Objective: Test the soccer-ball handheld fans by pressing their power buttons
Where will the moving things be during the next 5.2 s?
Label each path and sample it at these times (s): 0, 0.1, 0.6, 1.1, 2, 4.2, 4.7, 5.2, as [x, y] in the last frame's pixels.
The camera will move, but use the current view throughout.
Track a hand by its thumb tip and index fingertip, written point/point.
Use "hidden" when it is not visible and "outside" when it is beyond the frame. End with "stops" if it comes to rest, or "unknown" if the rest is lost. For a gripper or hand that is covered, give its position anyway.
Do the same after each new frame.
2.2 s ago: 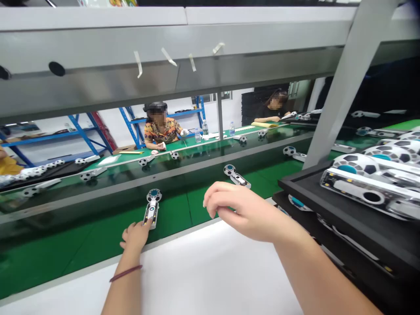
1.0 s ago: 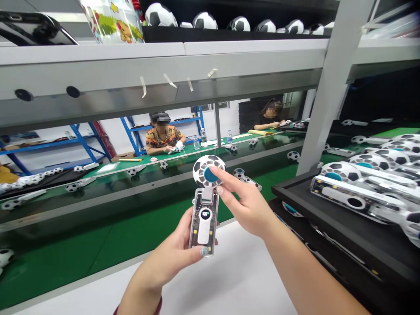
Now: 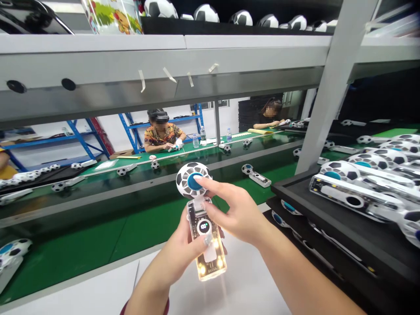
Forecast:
soccer-ball handheld fan: [202, 221] [202, 222] [203, 226] [206, 228] [205, 226] hidden [169, 212] [177, 204]
soccer-ball handheld fan: [10, 262] [10, 262] [10, 262] [10, 262] [10, 262] [10, 262] [10, 262] [125, 226]
left hand: [214, 233]/[206, 200] [215, 235]/[206, 200] [216, 238]/[208, 200] [220, 251]/[209, 203] [216, 251]/[208, 206] unknown
right hand: [207, 205]/[193, 180] [208, 205]/[193, 181] [207, 207]/[201, 177] [209, 204]/[203, 175] [209, 206]/[204, 176] [237, 176]/[222, 174] [222, 188]/[211, 185] [211, 201]/[199, 202]

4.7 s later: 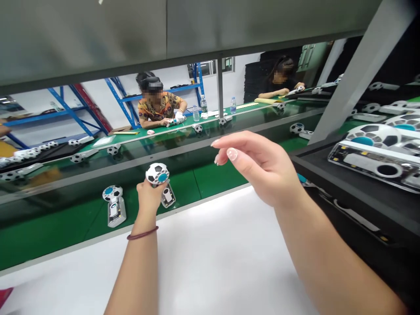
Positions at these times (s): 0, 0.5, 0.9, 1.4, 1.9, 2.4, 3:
soccer-ball handheld fan: [161, 184] [171, 175] [171, 175] [171, 175] [171, 175] [171, 175] hidden
soccer-ball handheld fan: [115, 206] [119, 199] [142, 164] hidden [229, 192] [226, 192] hidden
left hand: [165, 182]/[153, 176] [137, 205]/[118, 202] [162, 187]/[148, 166] [221, 197]/[214, 172] [234, 209]/[227, 186] [236, 209]/[226, 182] [218, 203]/[210, 173]
right hand: [227, 153]/[212, 150] [212, 171]/[197, 172] [206, 169]/[207, 135] [219, 144]/[228, 123] [215, 152]/[217, 132] [214, 153]/[217, 124] [194, 177]/[186, 168]

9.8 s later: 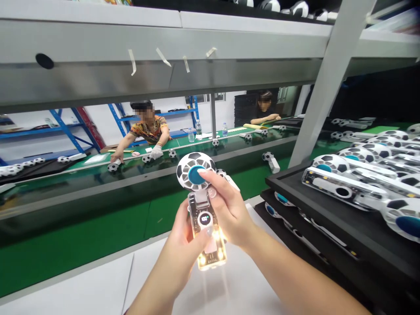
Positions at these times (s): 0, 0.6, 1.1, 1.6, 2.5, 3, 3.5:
left hand: [213, 219]/[200, 192] [213, 220]/[196, 190] [213, 229]/[198, 193] [212, 234]/[196, 194] unknown
right hand: [211, 192]/[199, 173] [207, 195]/[194, 174] [206, 196]/[195, 173] [205, 198]/[197, 173] [246, 183]/[228, 169] [283, 157]/[268, 153] [187, 241]/[176, 209]

